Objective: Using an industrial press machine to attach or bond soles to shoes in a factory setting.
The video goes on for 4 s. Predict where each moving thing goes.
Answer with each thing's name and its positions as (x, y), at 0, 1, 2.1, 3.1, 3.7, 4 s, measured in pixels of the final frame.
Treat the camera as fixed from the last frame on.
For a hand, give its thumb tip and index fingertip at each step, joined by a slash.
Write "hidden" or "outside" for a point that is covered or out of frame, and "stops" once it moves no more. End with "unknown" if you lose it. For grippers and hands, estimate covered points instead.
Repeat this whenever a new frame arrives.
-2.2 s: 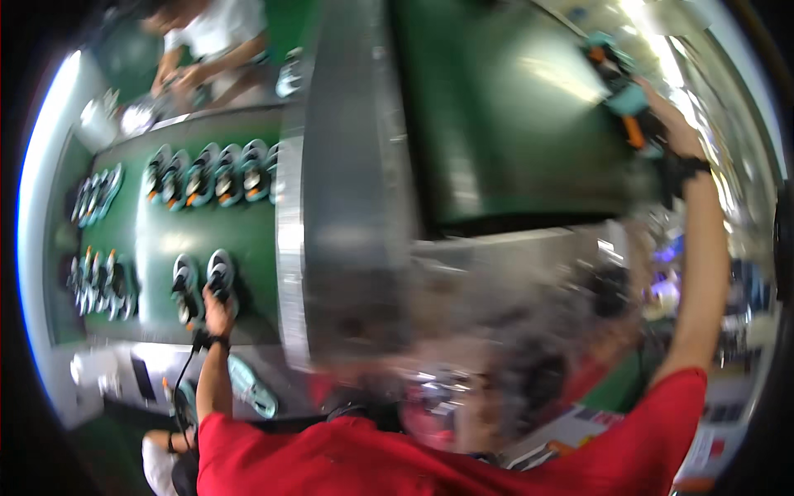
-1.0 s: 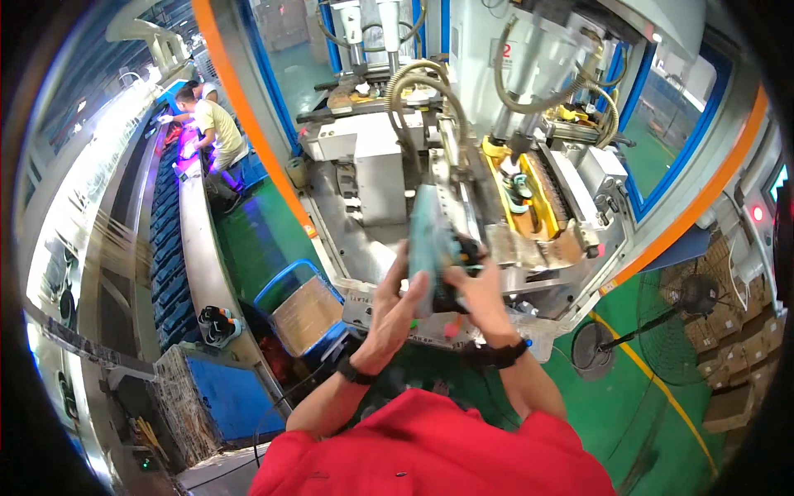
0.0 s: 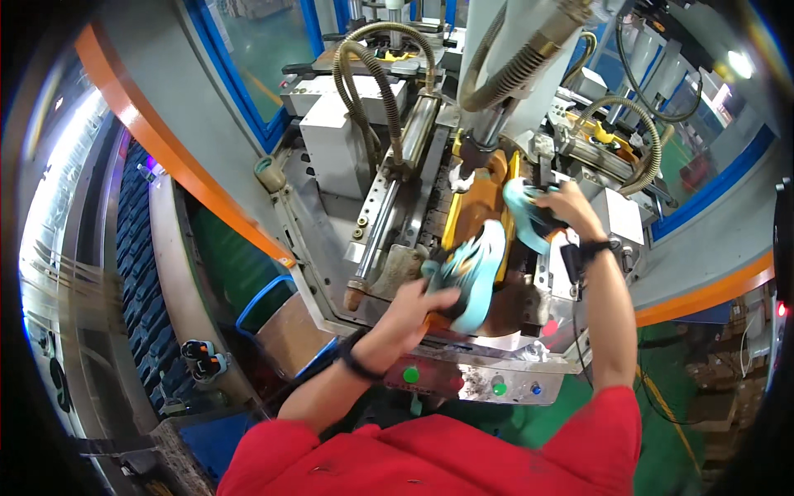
black and teal sneaker: (531, 213) (481, 212) hidden hidden hidden hidden
black and teal sneaker: (469, 275) (319, 486) outside outside stops
black and teal sneaker: hidden hidden hidden hidden (346, 412) (562, 322)
left hand: (457, 291)/(460, 284) (338, 481)/(340, 475) outside outside (351, 426)/(337, 385) (506, 270)/(482, 247)
right hand: (541, 201)/(550, 196) (400, 336)/(398, 335) unknown

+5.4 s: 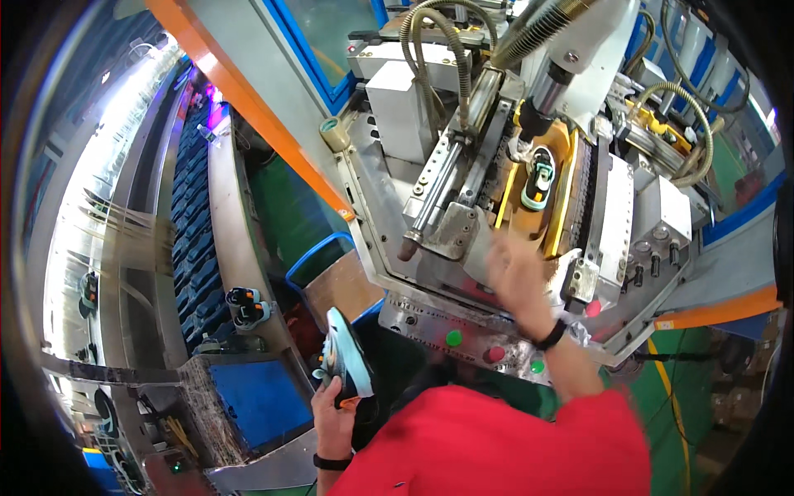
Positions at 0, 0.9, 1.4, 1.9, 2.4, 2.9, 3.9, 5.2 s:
black and teal sneaker: (345, 360) (375, 357) (375, 392) (340, 448) (302, 490) outside hidden hidden
black and teal sneaker: hidden hidden hidden (108, 397) (108, 397) (106, 389) (205, 462) (629, 201)
black and teal sneaker: hidden hidden hidden hidden hidden hidden outside (553, 198)
left hand: (335, 379)/(337, 366) (363, 372)/(364, 360) (370, 398)/(370, 386) (355, 438)/(356, 433) (315, 478)/(318, 476) (274, 486)/(276, 493) (202, 458)/(227, 432) (546, 210)/(545, 209)
right hand: (496, 254)/(496, 246) (609, 26)/(641, 17) (585, 12)/(614, 0) outside (129, 459)/(111, 442) (96, 349)/(91, 345) (202, 430)/(165, 421) (637, 204)/(647, 202)

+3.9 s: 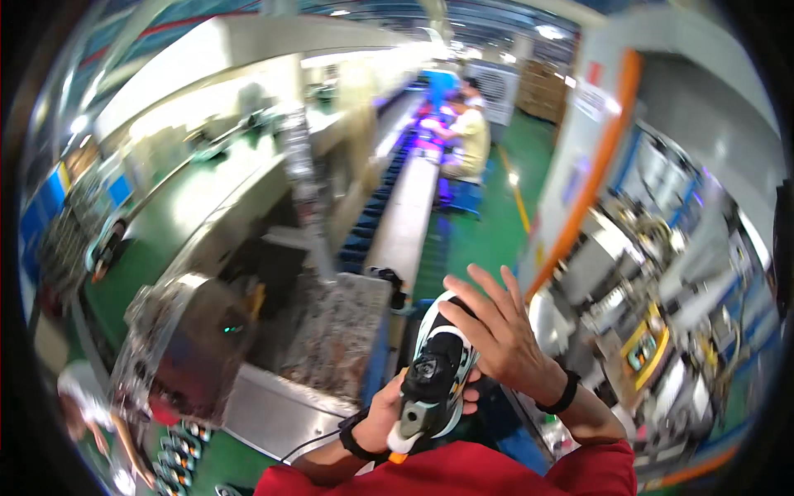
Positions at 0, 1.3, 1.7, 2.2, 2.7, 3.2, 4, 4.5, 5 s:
black and teal sneaker: (434, 372) (675, 375) (627, 353) (640, 342) hidden hidden hidden hidden hidden
black and teal sneaker: (641, 351) (654, 345) (594, 325) (526, 397) (360, 474) (253, 495) (244, 489) stops
black and teal sneaker: (108, 248) (108, 248) (108, 248) (108, 248) (108, 248) (108, 248) (117, 248) (236, 349) (561, 369)
left hand: (398, 368)/(460, 361) (638, 358)/(635, 359) (560, 356)/(550, 347) (501, 417)/(498, 416) (359, 474)/(357, 476) (269, 490)/outside (270, 491)/outside (258, 428)/(303, 397) (541, 367)/(561, 357)
right hand: (460, 340)/(452, 300) (680, 374)/(684, 378) (633, 341)/(645, 346) (547, 396)/(547, 392) (533, 366)/(533, 361) (197, 225)/(174, 213) (129, 249)/(107, 225) (259, 354)/(221, 346) (596, 408)/(614, 360)

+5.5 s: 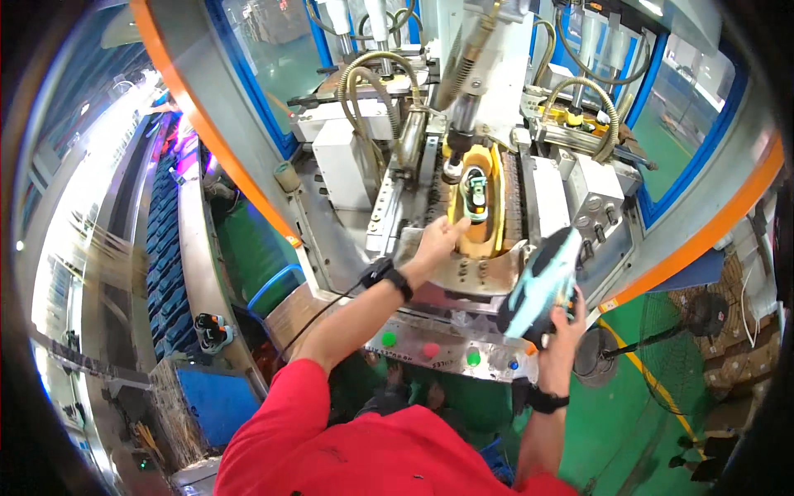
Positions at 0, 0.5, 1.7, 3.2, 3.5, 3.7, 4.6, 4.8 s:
black and teal sneaker: (543, 285) (589, 258) (457, 185) hidden hidden hidden hidden hidden
black and teal sneaker: (475, 195) (459, 185) (285, 320) (282, 455) outside outside outside outside
left hand: (467, 221)/(461, 224) (464, 196)/(457, 194) (267, 341)/(277, 338) (297, 450)/(301, 448) outside outside outside outside
right hand: (552, 308)/(570, 283) (596, 270)/(615, 254) (364, 323)/(364, 316) unknown

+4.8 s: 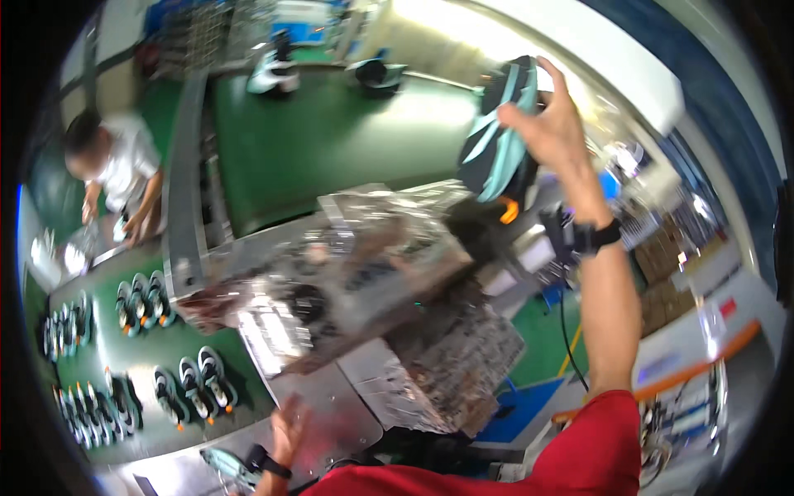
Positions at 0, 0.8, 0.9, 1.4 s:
black and teal sneaker: (502, 136) outside outside outside
left hand: (310, 415)/(294, 398) outside/(593, 495) outside outside
right hand: (495, 116)/(532, 71) outside outside outside

